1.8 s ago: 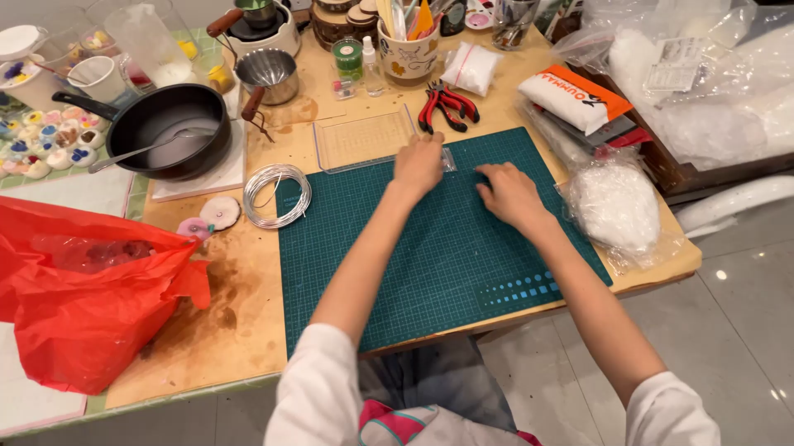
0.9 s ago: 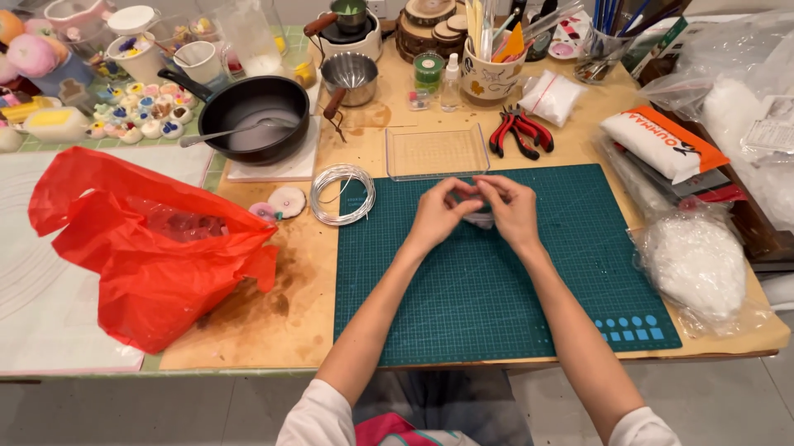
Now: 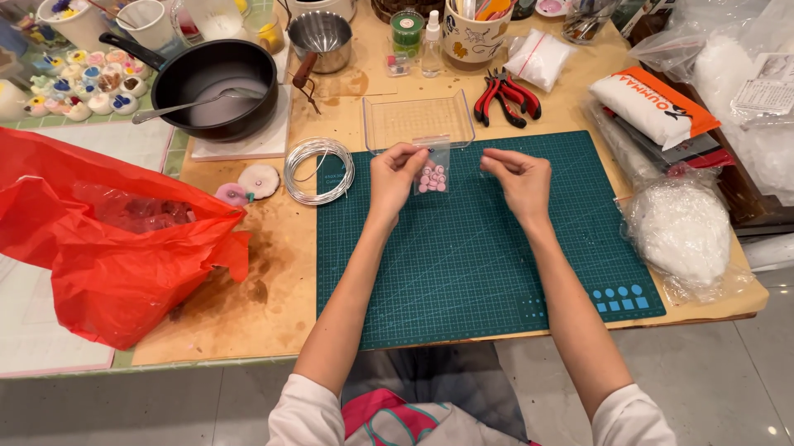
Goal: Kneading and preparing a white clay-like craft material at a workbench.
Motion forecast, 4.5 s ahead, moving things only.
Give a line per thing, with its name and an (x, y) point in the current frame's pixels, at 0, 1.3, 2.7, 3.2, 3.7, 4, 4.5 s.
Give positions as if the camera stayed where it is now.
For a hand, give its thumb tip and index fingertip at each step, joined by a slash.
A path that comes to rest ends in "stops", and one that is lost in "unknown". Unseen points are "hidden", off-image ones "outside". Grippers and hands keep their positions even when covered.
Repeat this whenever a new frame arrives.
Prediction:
small clear bag of pink beads: (432, 171) (425, 176) (444, 186) (446, 190) (344, 139) (134, 189) hidden
left hand: (425, 152)/(430, 152) (417, 157)/(421, 159) (439, 164)/(443, 163) (450, 163)/(452, 166) (328, 109)/(334, 112) (77, 138)/(76, 148) (107, 252)/(109, 252)
right hand: (488, 160)/(485, 152) (544, 248)/(526, 219) (456, 157)/(455, 158) (459, 156)/(459, 168) (467, 151)/(455, 159) (463, 150)/(450, 160) (419, 175)/(414, 176)

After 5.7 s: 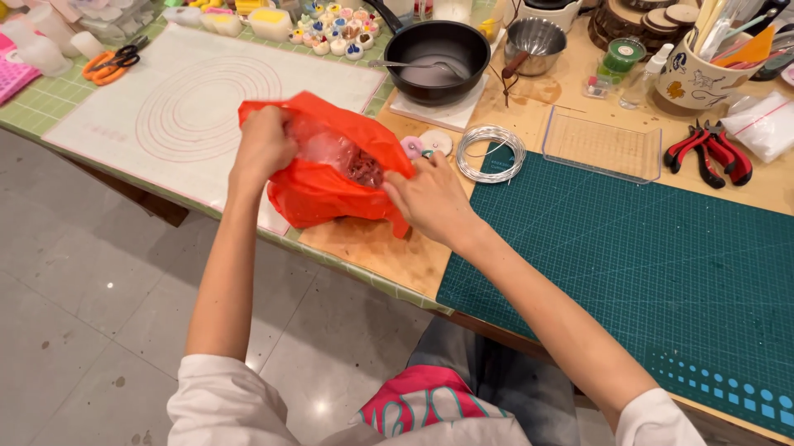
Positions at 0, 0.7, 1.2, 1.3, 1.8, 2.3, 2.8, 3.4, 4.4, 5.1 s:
red plastic bag: (333, 167) (331, 160) (328, 156) (327, 162) (333, 168) (331, 173) (350, 158) (398, 172) stops
clear bag of pink craft pieces: (335, 154) (335, 154) (338, 167) (342, 166) (341, 168) (339, 168) (364, 174) (340, 171) stops
small white jar: hidden hidden hidden hidden hidden (356, 170) (634, 168) (640, 191) (551, 183) (548, 188)
left hand: (285, 140)/(288, 132) (297, 136)/(305, 130) (305, 144)/(315, 137) (306, 145)/(315, 141) (309, 151)/(315, 141) (310, 152)/(306, 148) (348, 142)/(341, 133) (647, 178)/(647, 176) (557, 167)/(557, 165) (561, 175)/(556, 167)
right hand: (385, 192)/(387, 178) (375, 188)/(374, 181) (368, 186)/(347, 156) (373, 183)/(357, 145) (349, 180)/(351, 164) (349, 184)/(362, 146) (662, 167)/(609, 155) (660, 194)/(615, 192) (762, 231)/(764, 218) outside

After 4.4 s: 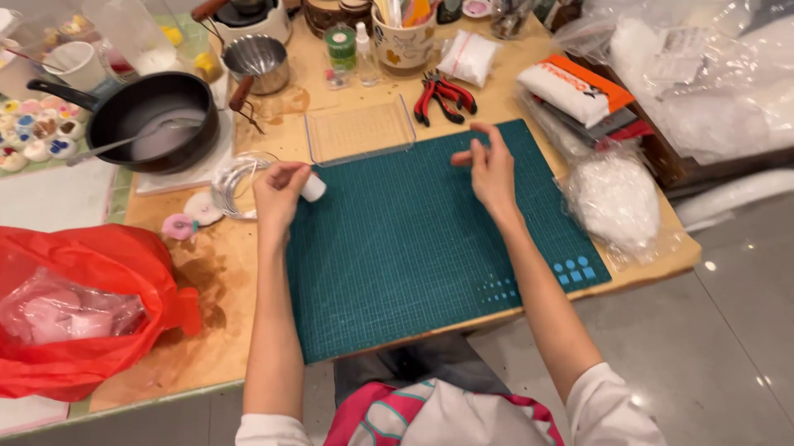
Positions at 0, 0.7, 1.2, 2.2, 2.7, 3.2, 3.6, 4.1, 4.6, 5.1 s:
orange and white clay packet: (574, 90) (572, 78) (590, 74) (596, 71) (596, 71) (578, 72) (572, 63) (539, 101) (463, 139) (422, 163)
left hand: (309, 170)/(309, 167) (319, 174)/(312, 169) (321, 174)/(313, 167) (325, 193)/(306, 154) (328, 192)/(307, 155) (328, 192)/(308, 157) (327, 190)/(309, 157) (328, 186)/(311, 156) (364, 178)/(355, 138) (398, 192)/(395, 155)
right hand: (476, 141)/(475, 129) (556, 128)/(594, 66) (575, 110)/(634, 68) (566, 164)/(582, 125) (551, 135)/(537, 96) (564, 112)/(607, 62) (584, 88)/(593, 67) (600, 92)/(562, 102) (520, 120)/(493, 131) (472, 157)/(431, 156)

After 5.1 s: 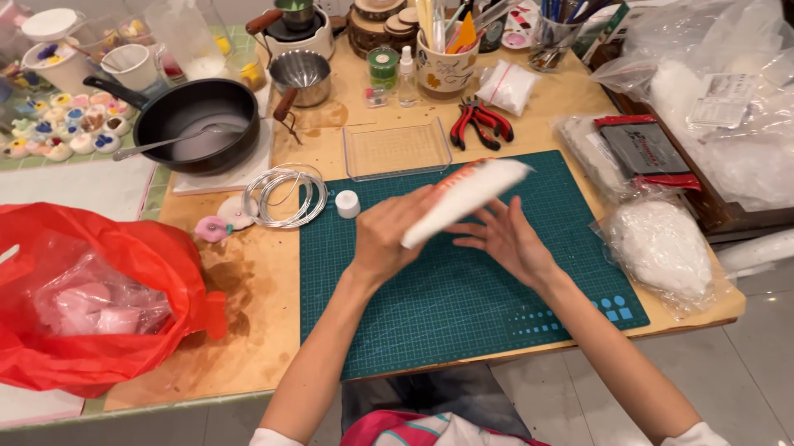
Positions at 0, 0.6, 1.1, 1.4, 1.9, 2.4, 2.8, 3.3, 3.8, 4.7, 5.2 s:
orange and white clay packet: (464, 199) (478, 205) (533, 150) (651, 143) (674, 160) stops
white clay lump in clear plastic: (661, 248) (661, 248) (661, 248) (661, 248) (661, 248) (657, 247) (623, 276) (513, 271) (487, 296) (494, 280) (474, 283)
left hand: (434, 224)/(436, 189) (420, 207)/(429, 202) (372, 179)/(382, 176) (371, 178)/(378, 174) (367, 179)/(371, 171) (305, 181)/(306, 170) (346, 230)/(347, 216) (458, 279)/(455, 262) (405, 264)/(401, 283) (464, 282)/(454, 245) (450, 296)/(429, 248)
right hand: (510, 197)/(468, 191) (510, 195)/(495, 176) (585, 158)/(563, 169) (665, 155)/(643, 157) (698, 210)/(689, 190) (610, 261)/(680, 215) (583, 288)/(637, 223) (504, 274)/(511, 205) (504, 268)/(503, 233) (515, 298)/(515, 250) (502, 283)/(494, 233)

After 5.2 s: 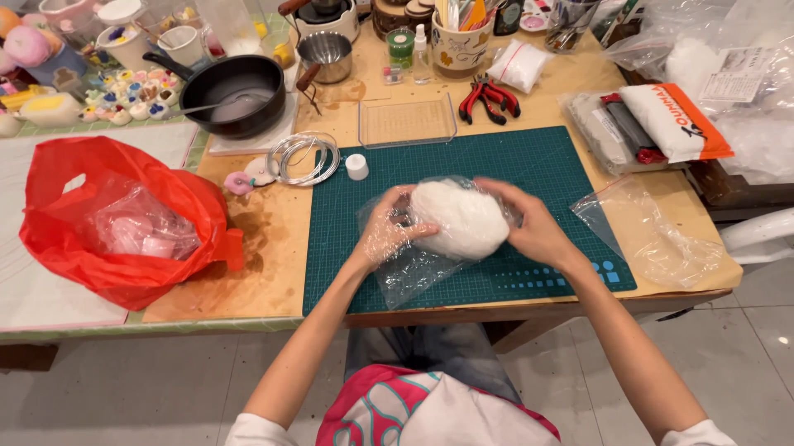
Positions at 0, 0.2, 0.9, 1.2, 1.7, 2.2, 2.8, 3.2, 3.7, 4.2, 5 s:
white clay lump in clear plastic: (459, 219) (469, 222) (475, 231) (478, 227) (471, 229) (479, 226) (507, 128) stops
green and white acrylic paint box: hidden hidden hidden hidden hidden hidden hidden outside outside outside (769, 3)
left hand: (436, 230)/(423, 191) (447, 236)/(434, 190) (455, 232)/(443, 192) (458, 226)/(456, 184) (457, 227)/(452, 196) (454, 232)/(448, 192) (461, 192)/(464, 184) (537, 170)/(532, 152) (518, 161)/(521, 144) (528, 173)/(534, 156) (662, 130)/(670, 130)
right hand: (486, 222)/(481, 173) (505, 230)/(488, 201) (528, 221)/(495, 196) (491, 212)/(478, 198) (504, 195)/(491, 209) (525, 176)/(515, 192) (627, 112)/(618, 105) (683, 20)/outside outside outside (710, 47)/(710, 47)

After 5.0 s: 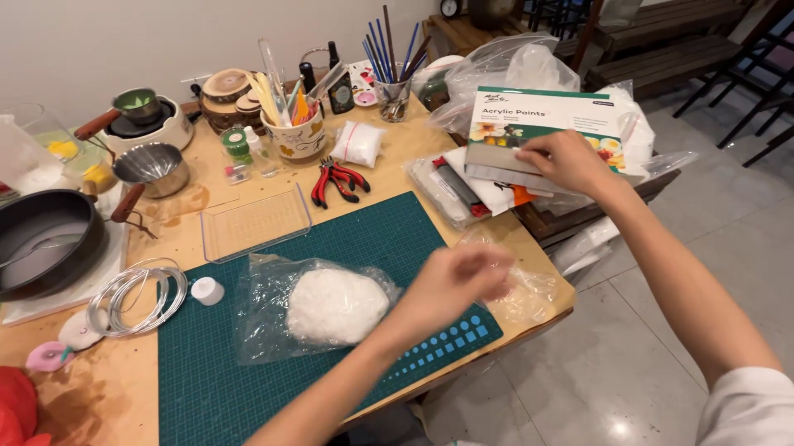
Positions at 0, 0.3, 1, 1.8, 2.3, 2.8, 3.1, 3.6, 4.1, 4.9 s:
white clay lump in clear plastic: (336, 306) (336, 306) (336, 306) (336, 306) (336, 306) (336, 306) (336, 306) (336, 306) (336, 306) (313, 355)
green and white acrylic paint box: (548, 134) (539, 155) (541, 154) (629, 124) (632, 154) (624, 148) stops
white tray of paint tubes: hidden (520, 190) (522, 180) (493, 175) (497, 146) (548, 167) (547, 175) stops
left hand: (498, 269)/(507, 260) (532, 183)/(520, 186) (503, 167)/(505, 166) (418, 187)/(429, 175) (426, 171)/(430, 159) (497, 183)/(498, 179) (513, 191)/(506, 195) (503, 210)/(485, 192) (392, 260)/(392, 232) (220, 377)/(229, 356)
right hand: (521, 159)/(521, 156) (518, 153)/(517, 150) (607, 147)/(595, 152) (693, 152)/(670, 138) (675, 164)/(669, 163) (658, 164)/(688, 147) (580, 160)/(566, 141) (569, 136)/(565, 127) (547, 147)/(539, 132) (340, 394)/(335, 286)

